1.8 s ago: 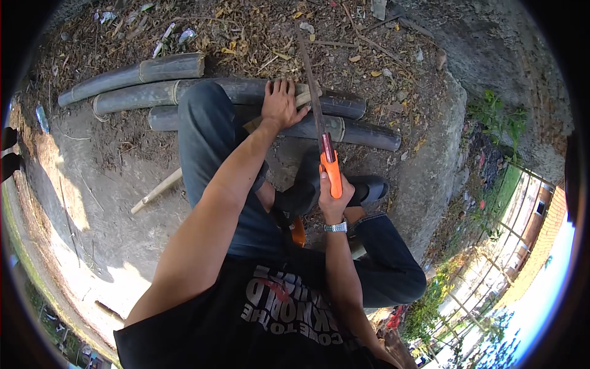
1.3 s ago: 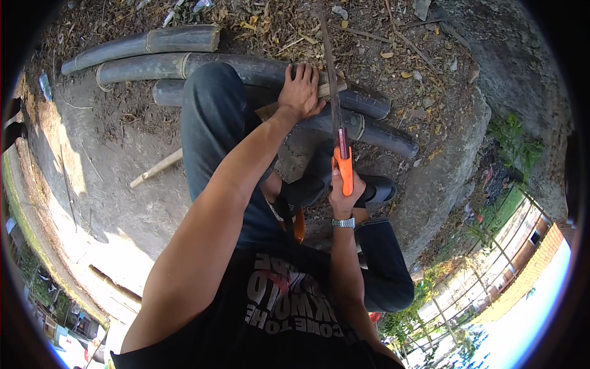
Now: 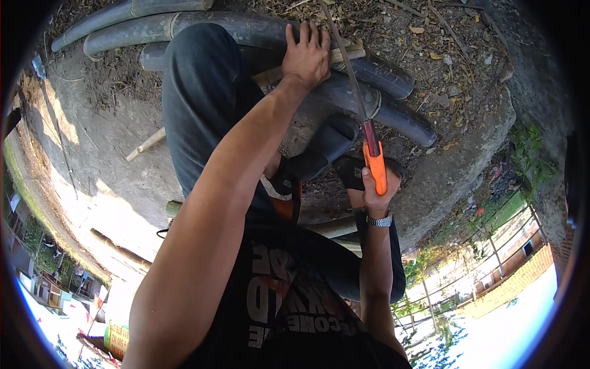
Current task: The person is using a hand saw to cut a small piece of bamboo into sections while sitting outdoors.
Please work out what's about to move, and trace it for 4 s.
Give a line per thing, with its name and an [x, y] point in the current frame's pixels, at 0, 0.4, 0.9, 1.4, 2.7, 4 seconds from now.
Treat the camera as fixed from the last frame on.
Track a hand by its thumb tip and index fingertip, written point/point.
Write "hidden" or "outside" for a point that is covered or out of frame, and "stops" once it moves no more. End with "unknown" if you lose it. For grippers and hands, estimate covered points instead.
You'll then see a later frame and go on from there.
hand saw with orange handle: [368, 125] [369, 98] [368, 137] [366, 139] [367, 159] [365, 132]
right hand: [364, 169]/[370, 167] [372, 146]/[377, 148] [363, 180]/[367, 180] [356, 179]/[364, 180] [358, 190]/[365, 195] [362, 171]/[369, 170]

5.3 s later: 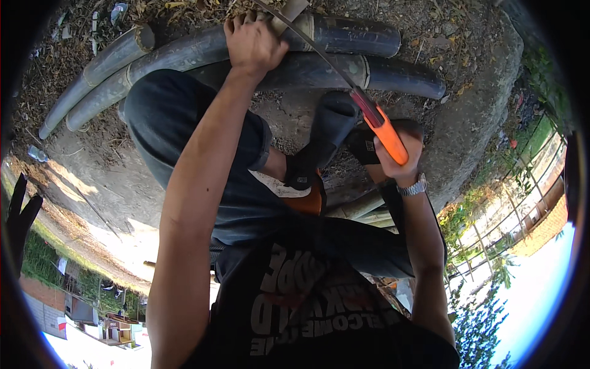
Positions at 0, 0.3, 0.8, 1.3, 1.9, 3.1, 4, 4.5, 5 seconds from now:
hand saw with orange handle: [357, 94] [343, 64] [361, 92] [374, 114] [364, 96] [378, 104] [381, 108] [386, 111] [414, 136]
thin pale bamboo stick: [288, 15] [292, 19] [299, 26] [242, 85] [243, 79] [295, 11] [274, 36] [275, 40] [288, 38]
left hand: [283, 42]/[265, 18] [287, 40]/[270, 14] [290, 43]/[277, 20] [298, 45]/[292, 15] [300, 39]/[295, 18] [289, 34]/[272, 11] [281, 34]/[261, 50] [291, 43]/[265, 54] [299, 37]/[270, 48]
right hand: [379, 142]/[382, 138] [379, 118]/[383, 116] [387, 144]/[391, 141] [385, 155]/[387, 152] [379, 143]/[381, 137] [400, 142]/[400, 140] [394, 149]/[397, 141] [400, 158]/[404, 149] [425, 185]/[427, 176]

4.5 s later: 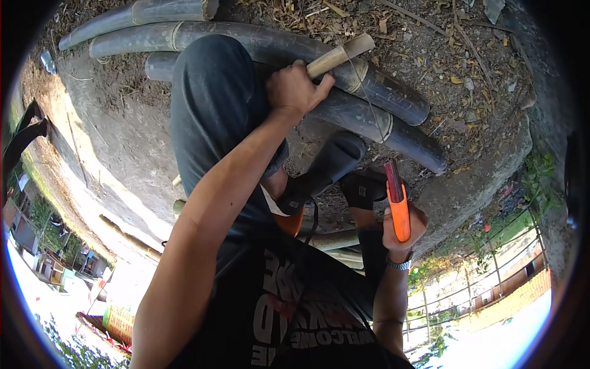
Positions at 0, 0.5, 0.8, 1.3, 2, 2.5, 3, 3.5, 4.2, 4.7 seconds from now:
hand saw with orange handle: [390, 167] [406, 196] [389, 171] [373, 167] [376, 190] [382, 175] [386, 180] [381, 178] [384, 169] [384, 229]
thin pale bamboo stick: [318, 66] [330, 70] [328, 67] [322, 62] [351, 95] [293, 108] [290, 107] [293, 107] [299, 107] [368, 86]
left hand: [331, 75]/[303, 74] [341, 74]/[310, 72] [331, 77]/[305, 76] [334, 76]/[306, 69] [357, 107]/[350, 72] [369, 100]/[369, 62] [365, 102]/[349, 89] [365, 97]/[350, 90] [371, 104]/[357, 91] [367, 94]/[354, 78]
right hand: [388, 211]/[394, 204] [402, 240]/[406, 233] [390, 217]/[392, 213] [365, 212]/[369, 215] [365, 228]/[367, 227] [376, 213]/[380, 213] [378, 217]/[382, 215] [370, 222]/[376, 220] [372, 218]/[378, 216] [358, 257]/[362, 256]

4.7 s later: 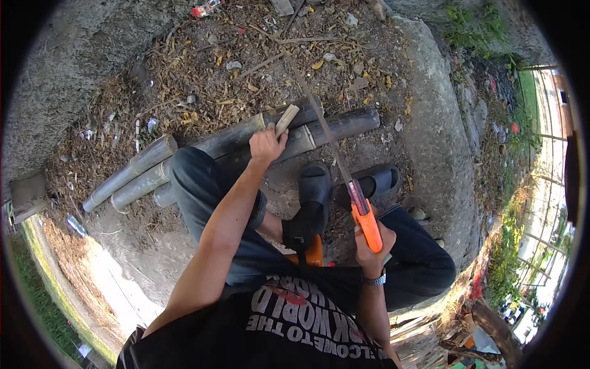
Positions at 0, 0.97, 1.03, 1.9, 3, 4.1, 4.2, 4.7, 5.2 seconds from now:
hand saw with orange handle: [351, 184] [332, 128] [319, 116] [358, 148] [332, 168] [326, 163] [318, 150] [294, 135] [289, 127]
thin pale bamboo stick: [281, 125] [240, 179] [240, 179] [283, 124] [284, 131] [287, 134] stops
left hand: [284, 130]/[271, 129] [424, 359]/[437, 356] outside [287, 132]/[272, 125] [284, 137]/[273, 134] stops
right hand: [358, 224]/[361, 221] [322, 163]/[319, 165] [312, 154]/[310, 154] [351, 179]/[347, 181] [346, 197]/[354, 195] [344, 193]/[350, 189] [337, 182]/[344, 180] [322, 163]/[329, 164] [310, 155]/[320, 155]

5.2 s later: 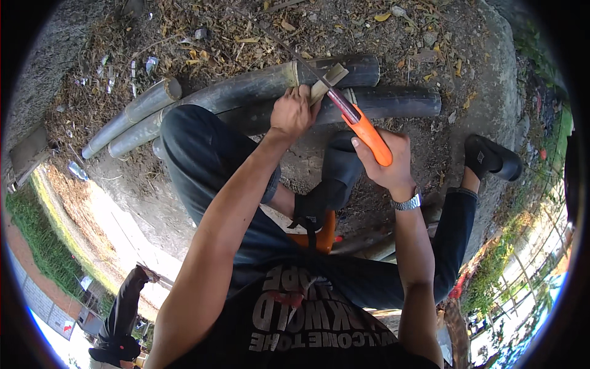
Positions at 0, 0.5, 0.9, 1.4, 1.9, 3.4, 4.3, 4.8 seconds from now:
hand saw with orange handle: [333, 93] [361, 142] [356, 144] [363, 143] [367, 149] [413, 205] [371, 135] [371, 147]
thin pale bamboo stick: [318, 89] [317, 85] [314, 81] [323, 79] [268, 132] [312, 80] [271, 136] [270, 137]
left hand: [318, 98]/[304, 93] [319, 92]/[305, 86] [317, 92]/[303, 80] [330, 89]/[311, 78] [319, 91]/[305, 84] [317, 90]/[301, 84] [321, 90]/[307, 93] [320, 90]/[306, 93]
right hand: [354, 141]/[366, 143] [368, 178]/[374, 183] [361, 183]/[369, 187] [373, 180]/[383, 184] [379, 186]/[388, 184] [404, 248]/[413, 241] [384, 175]/[394, 180] [385, 189]/[393, 190]

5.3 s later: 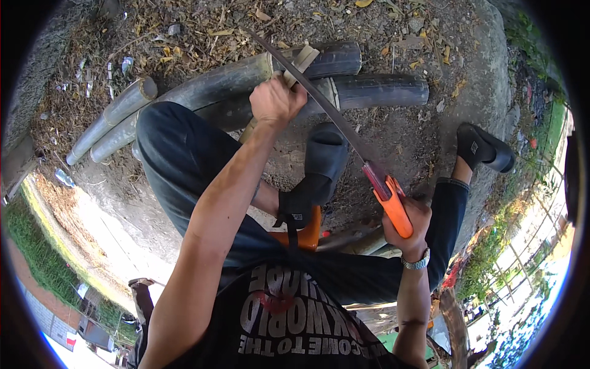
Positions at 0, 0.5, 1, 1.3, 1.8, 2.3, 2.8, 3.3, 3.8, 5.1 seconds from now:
hand saw with orange handle: [370, 168] [390, 179] [336, 111] [387, 170] [328, 104] [346, 109] [348, 125] [345, 122] [342, 108] [331, 95]
thin pale bamboo stick: [249, 132] [255, 128] [253, 132] [254, 127] [296, 63] [255, 130] [255, 132] [256, 133] [293, 84] [292, 86]
left hand: [301, 79]/[283, 83] [304, 81]/[288, 82] [304, 85]/[288, 82] [304, 77]/[288, 78] [301, 82]/[283, 84] [312, 83]/[283, 62] [308, 82]/[277, 48] [308, 81]/[269, 49] [299, 88]/[277, 52] [296, 86]/[284, 55]
right hand: [384, 207]/[391, 204] [399, 207]/[393, 190] [377, 172]/[369, 158] [392, 201]/[391, 195] [362, 168]/[369, 165] [381, 161]/[388, 158] [366, 173]/[374, 169] [368, 175]/[377, 168] [367, 159]/[376, 156] [373, 149]/[387, 141]

